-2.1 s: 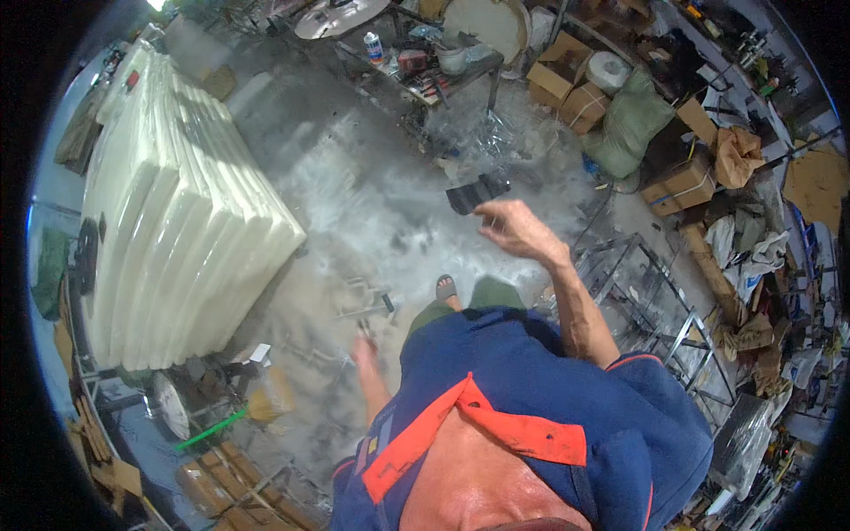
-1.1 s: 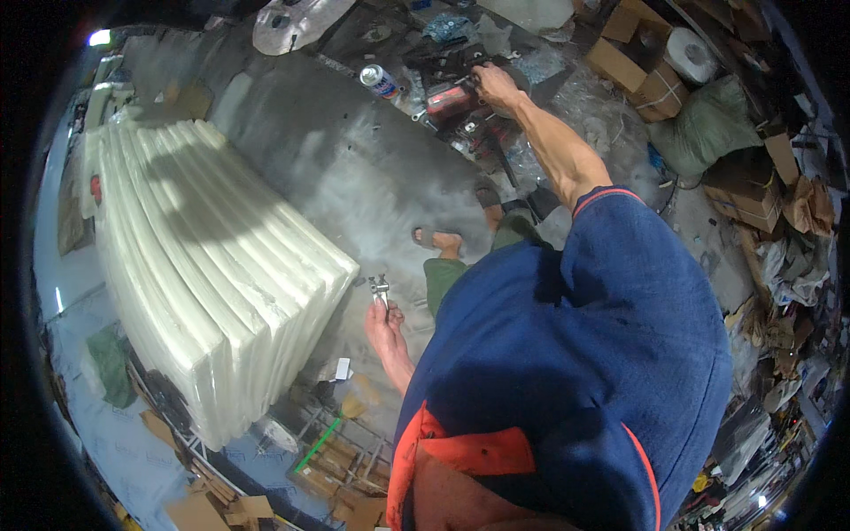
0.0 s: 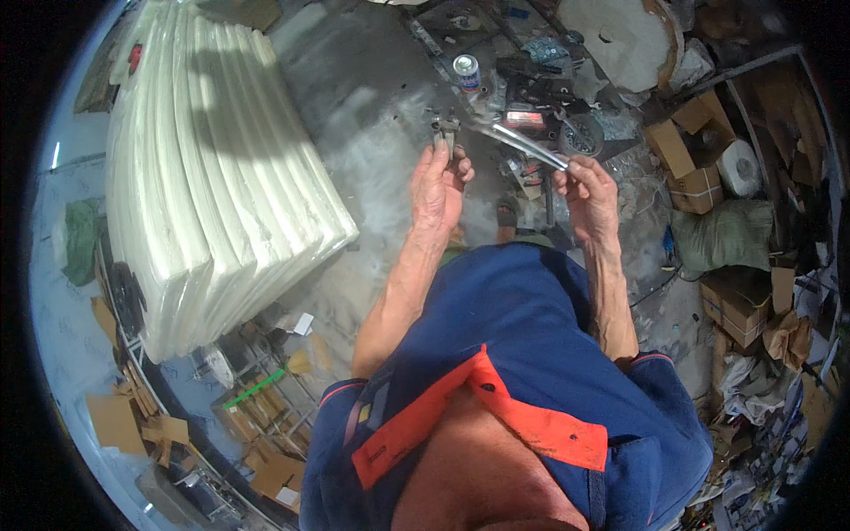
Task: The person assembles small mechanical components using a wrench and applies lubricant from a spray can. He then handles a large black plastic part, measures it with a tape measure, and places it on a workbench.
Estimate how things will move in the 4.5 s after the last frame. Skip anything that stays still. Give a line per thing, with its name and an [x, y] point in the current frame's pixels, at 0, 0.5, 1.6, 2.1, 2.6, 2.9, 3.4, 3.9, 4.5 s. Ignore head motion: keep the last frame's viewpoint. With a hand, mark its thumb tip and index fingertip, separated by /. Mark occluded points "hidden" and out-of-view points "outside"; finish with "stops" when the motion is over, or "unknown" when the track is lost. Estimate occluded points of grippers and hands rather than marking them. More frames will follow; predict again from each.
small metal clamp with bolt: [438, 129] [399, 130] [407, 134] [381, 140] [375, 141] [382, 130] [374, 130] [370, 127] [382, 124]
small metal clamp with bolt: [450, 129] [412, 129] [421, 134] [397, 136] [386, 137] [400, 131] [389, 130] [387, 128] [402, 124]
silver combination wrench: [530, 145] [477, 163] [475, 179] [420, 184] [415, 179] [423, 183] [420, 196] [480, 134] [452, 138]
silver combination wrench: [519, 147] [468, 164] [457, 180] hidden hidden hidden hidden hidden hidden
left hand: [440, 142]/[447, 142] [404, 146]/[411, 144] [405, 148]/[411, 143] [385, 150]/[394, 146] [381, 153]/[384, 147] [380, 146]/[388, 141] [368, 142]/[384, 141] [377, 137]/[377, 129] [395, 135]/[389, 127]
right hand: [574, 164]/[565, 156] [529, 177]/[524, 179] [502, 202]/[494, 196] [442, 211]/[438, 203] [438, 202]/[433, 200] [446, 203]/[439, 200] [442, 205]/[435, 202] [480, 166]/[470, 156] [472, 168]/[464, 153]

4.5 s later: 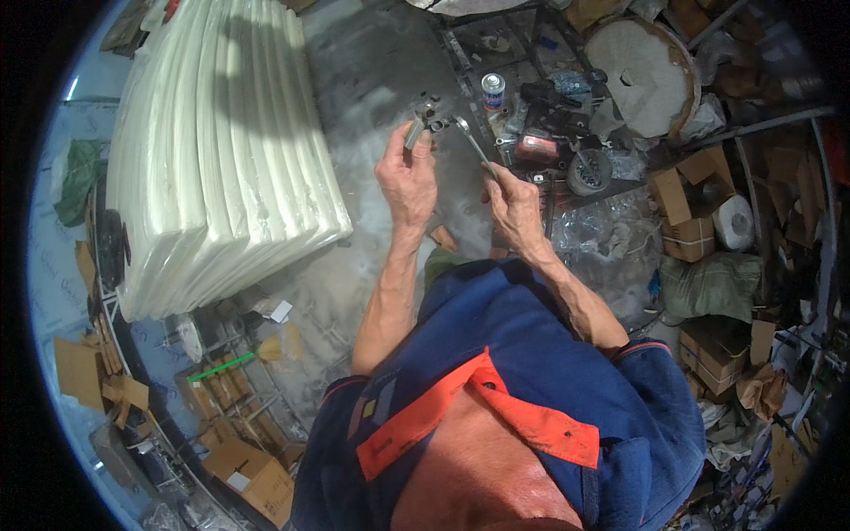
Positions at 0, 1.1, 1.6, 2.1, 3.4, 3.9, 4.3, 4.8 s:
small metal clamp with bolt: [417, 122] [452, 172] [397, 124] [417, 129] [429, 132] [446, 139] [476, 157] [480, 157]
small metal clamp with bolt: [436, 126] [461, 191] [412, 129] [429, 134] [439, 144] [458, 152] [485, 173] [488, 169]
silver combination wrench: [477, 150] [492, 178] [440, 148] [515, 145] [485, 141] [507, 158] [530, 189] [536, 189]
left hand: [428, 135]/[422, 127] [436, 183]/[447, 186] [395, 131]/[405, 133] [414, 134]/[425, 133] [425, 143]/[429, 135] [442, 146]/[449, 143] [470, 164]/[479, 159] [479, 159]/[487, 167]
right hand: [491, 182]/[486, 166] [506, 177]/[496, 161] [463, 176]/[466, 165] [513, 110]/[519, 101] [449, 147]/[456, 149] [475, 159]/[478, 162] [498, 186]/[502, 184] [530, 204]/[539, 196]

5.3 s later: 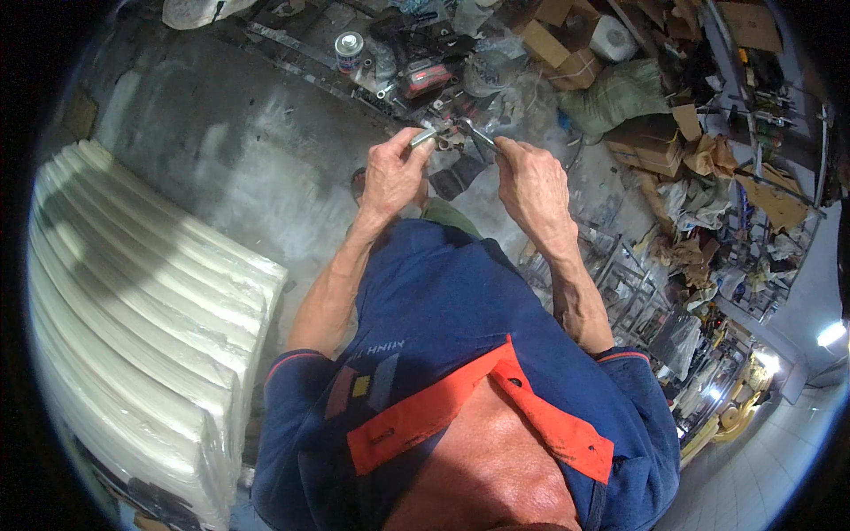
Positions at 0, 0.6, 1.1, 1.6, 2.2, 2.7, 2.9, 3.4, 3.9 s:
small metal clamp with bolt: [428, 134] [429, 148] [456, 139] [519, 125] [536, 175] [505, 136] [468, 108] [415, 131] [424, 131]
small metal clamp with bolt: [442, 138] [445, 159] [463, 152] [426, 126] [361, 93] [405, 102] [439, 113] [412, 118] [377, 126]
silver combination wrench: [485, 139] [459, 122] [493, 128] [546, 127] [559, 172] [536, 131] [504, 100] [450, 118] [441, 122]
left hand: [431, 142]/[430, 138] [432, 153]/[437, 153] [459, 151]/[457, 147] [424, 125]/[425, 131] [356, 88]/[362, 93] [399, 100]/[402, 99] [430, 120]/[432, 111] [409, 135]/[409, 120] [367, 128]/[364, 124]
right hand: [504, 160]/[504, 146] [452, 147]/[454, 143] [476, 142]/[474, 138] [532, 133]/[529, 137] [547, 182]/[546, 187] [522, 144]/[524, 155] [488, 115]/[492, 125] [438, 137]/[442, 144] [435, 142]/[431, 135]

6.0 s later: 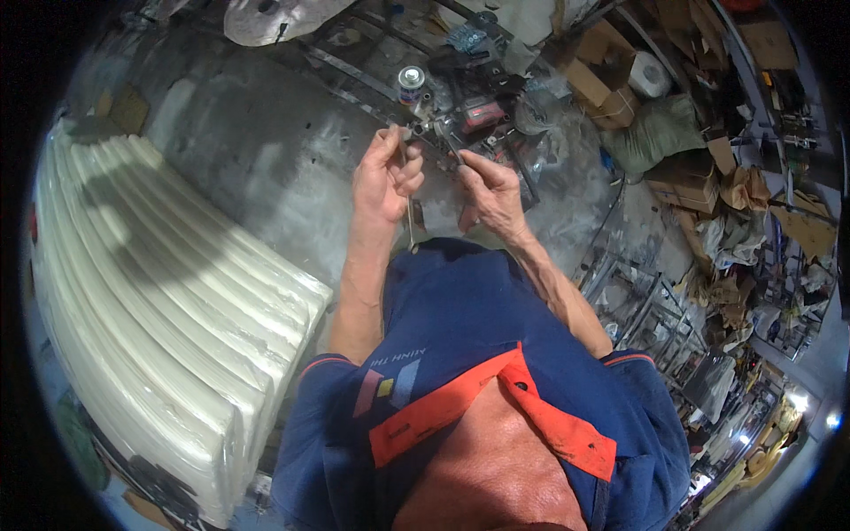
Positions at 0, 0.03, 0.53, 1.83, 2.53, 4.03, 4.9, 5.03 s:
small metal clamp with bolt: [406, 134] [407, 135] [434, 192] [460, 117] [481, 111] [490, 149] [472, 114] [478, 110]
silver combination wrench: [454, 150] [455, 151] [470, 187] [489, 104] [488, 109] [497, 146] [537, 110] [527, 133]
silver combination wrench: [409, 206] [407, 208] hidden hidden [436, 199] hidden [441, 193] [449, 191]
left hand: [387, 128]/[399, 132] [387, 130]/[400, 134] [425, 171]/[416, 180] [457, 113]/[449, 120] [464, 98]/[460, 103] [474, 136]/[463, 140] [462, 110]/[454, 116] [468, 108]/[459, 114]
right hand: [458, 171]/[456, 157] [459, 171]/[458, 156] [498, 173]/[495, 172] [510, 103]/[514, 88] [494, 112]/[485, 106] [511, 142]/[506, 138] [548, 134]/[537, 143] [544, 155]/[534, 161]

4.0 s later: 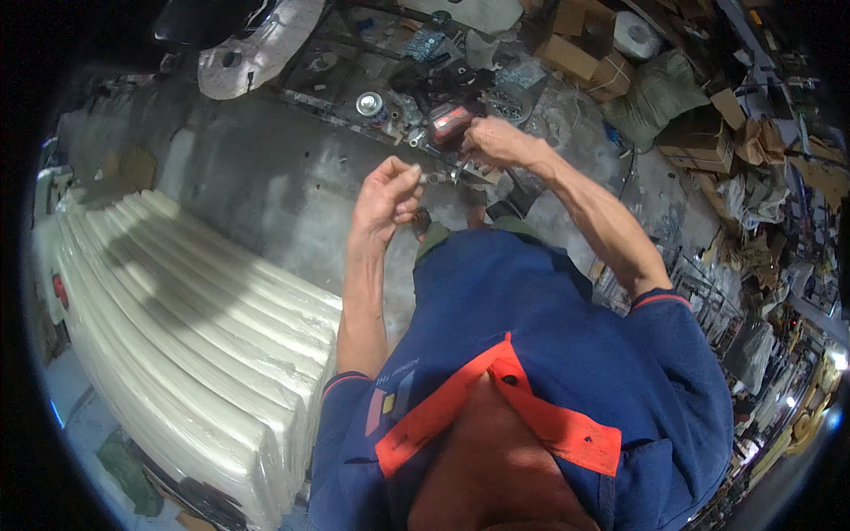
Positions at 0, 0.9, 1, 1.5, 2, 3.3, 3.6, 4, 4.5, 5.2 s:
small metal clamp with bolt: hidden hidden hidden [470, 164] [468, 163] hidden hidden hidden hidden [464, 146]
small metal clamp with bolt: [437, 178] [413, 146] [418, 140] [427, 140] [434, 145] [470, 189] [450, 158] [429, 140] [479, 144] [451, 137]
silver combination wrench: [462, 162] [486, 119] [482, 147] [472, 154] [473, 157] [485, 166] [481, 143] [470, 154] [512, 154] [480, 164]
silver combination wrench: hidden [396, 232] [403, 229] hidden hidden hidden hidden [456, 198] [484, 212] [456, 186]
left hand: [418, 169]/[408, 176] [401, 145]/[396, 152] [406, 141]/[400, 148] [419, 140]/[412, 148] [426, 146]/[421, 153] [461, 179]/[447, 189] [437, 152]/[428, 162] [421, 138]/[430, 145] [468, 138]/[465, 146] [442, 131]/[439, 141]
right hand: [476, 154]/[471, 151] [503, 144]/[495, 154] [503, 166]/[496, 174] [496, 178]/[497, 171] [491, 179]/[498, 177] [497, 142]/[497, 140] [510, 134]/[513, 132] [483, 184]/[486, 178] [525, 158]/[513, 149] [462, 187]/[449, 191]

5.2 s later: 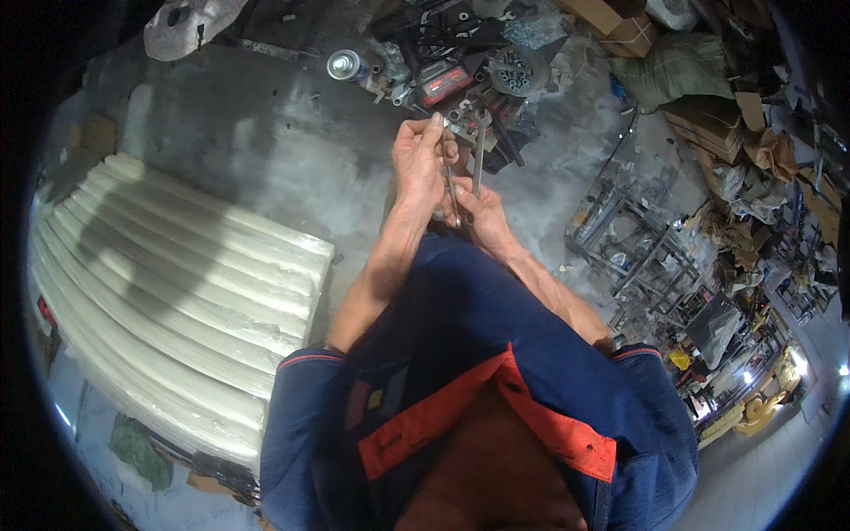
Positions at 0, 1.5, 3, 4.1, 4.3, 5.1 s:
small metal clamp with bolt: [464, 137] hidden [687, 219] [755, 162] [763, 163] [775, 138]
small metal clamp with bolt: [448, 123] hidden [684, 208] [756, 163] [762, 168] [773, 143]
long dark metal bar: hidden hidden hidden [747, 85] [746, 82] [793, 157]
left hand: [437, 117]/[432, 126] [383, 104]/[371, 107] [686, 216]/[681, 216] [757, 169]/[753, 168] [764, 170]/[761, 170] [769, 143]/[775, 145]
right hand: [456, 186]/[440, 184] [526, 190]/[534, 181] [693, 219]/[687, 216] [758, 74]/[760, 74] [758, 68]/[759, 67] [793, 170]/[792, 169]

